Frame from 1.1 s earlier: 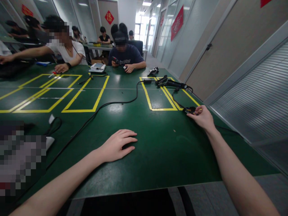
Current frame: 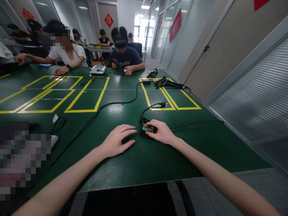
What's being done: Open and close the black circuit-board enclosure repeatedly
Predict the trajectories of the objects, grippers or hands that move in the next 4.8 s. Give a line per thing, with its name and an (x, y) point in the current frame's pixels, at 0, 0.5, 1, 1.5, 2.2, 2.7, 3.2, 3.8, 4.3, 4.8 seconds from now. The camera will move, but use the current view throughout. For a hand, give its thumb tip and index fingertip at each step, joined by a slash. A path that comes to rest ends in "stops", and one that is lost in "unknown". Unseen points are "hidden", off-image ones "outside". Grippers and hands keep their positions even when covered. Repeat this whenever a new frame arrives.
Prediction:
green circuit board with black power cord: (148, 128) (135, 141) (135, 140) (135, 140) (134, 141) (134, 142) (137, 147) (138, 142) stops
black plastic enclosure lid: (145, 124) (133, 131) (137, 129) stops
black plastic enclosure base: (145, 134) (137, 151) stops
left hand: (134, 142)/(137, 134) (134, 151)/(136, 134) (132, 146)/(136, 135) (129, 137)/(133, 135) (125, 139)/(129, 137) (125, 141)/(128, 137) (128, 147)/(130, 137) (131, 153)/(134, 137) (133, 150)/(135, 137) (129, 141)/(132, 138)
right hand: (147, 132)/(145, 127) (133, 146)/(132, 138) (136, 143)/(132, 137) (140, 139)/(138, 136) (142, 140)/(139, 139) (140, 150)/(136, 136) (144, 154)/(138, 139) (146, 147)/(140, 138) (147, 145)/(141, 136) (148, 146)/(147, 141)

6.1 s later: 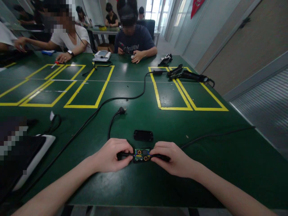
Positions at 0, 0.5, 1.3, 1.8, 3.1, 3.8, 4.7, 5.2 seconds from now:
green circuit board with black power cord: (142, 155) (143, 151) (142, 153) (142, 150) (141, 148) hidden hidden hidden
black plastic enclosure lid: (143, 136) (143, 136) (143, 136) (143, 136) (142, 142) (139, 146) (141, 147) (142, 148)
black plastic enclosure base: (142, 158) (143, 155) (142, 155) (142, 152) (141, 151) (138, 147) (140, 148) (141, 149)
left hand: (131, 156)/(131, 158) (132, 151)/(134, 151) (133, 149)/(131, 156) (136, 156)/(132, 153) (135, 154)/(137, 139) (135, 150)/(137, 141) (136, 151)/(138, 147) (136, 152)/(141, 143)
right hand: (151, 158)/(149, 158) (151, 154)/(150, 154) (149, 161)/(151, 157) (150, 159)/(148, 153) (149, 144)/(147, 142) (146, 150)/(145, 145) (145, 152)/(148, 148) (143, 152)/(147, 147)

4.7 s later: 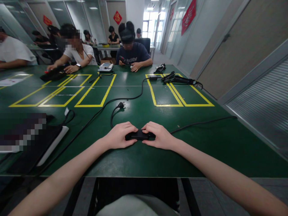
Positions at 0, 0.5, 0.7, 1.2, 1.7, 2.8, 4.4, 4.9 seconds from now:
black plastic enclosure lid: (140, 134) (140, 136) (140, 134) (139, 132) (138, 131) (139, 131) (198, 104) hidden
black plastic enclosure base: (140, 138) (140, 140) (140, 138) (139, 136) (138, 135) (139, 137) (198, 107) (195, 107)
left hand: (135, 140)/(137, 137) (136, 142)/(140, 134) (136, 141)/(140, 132) (134, 136)/(139, 129) (139, 137)/(139, 129) (138, 132)/(137, 132) (140, 143)/(144, 130) (140, 143)/(144, 130)
right hand: (144, 142)/(146, 138) (142, 143)/(145, 138) (143, 141)/(144, 136) (139, 137)/(140, 131) (139, 137)/(139, 129) (140, 133)/(137, 129) (193, 107)/(197, 103) unknown

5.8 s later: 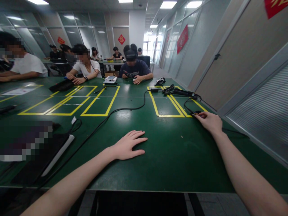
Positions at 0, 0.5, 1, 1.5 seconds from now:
green circuit board with black power cord: (201, 115) (205, 114) (176, 129) (144, 146)
black plastic enclosure base: (197, 117) (197, 117) (174, 132) (142, 153)
right hand: (194, 116)/(197, 116) (200, 115)/(203, 112) unknown

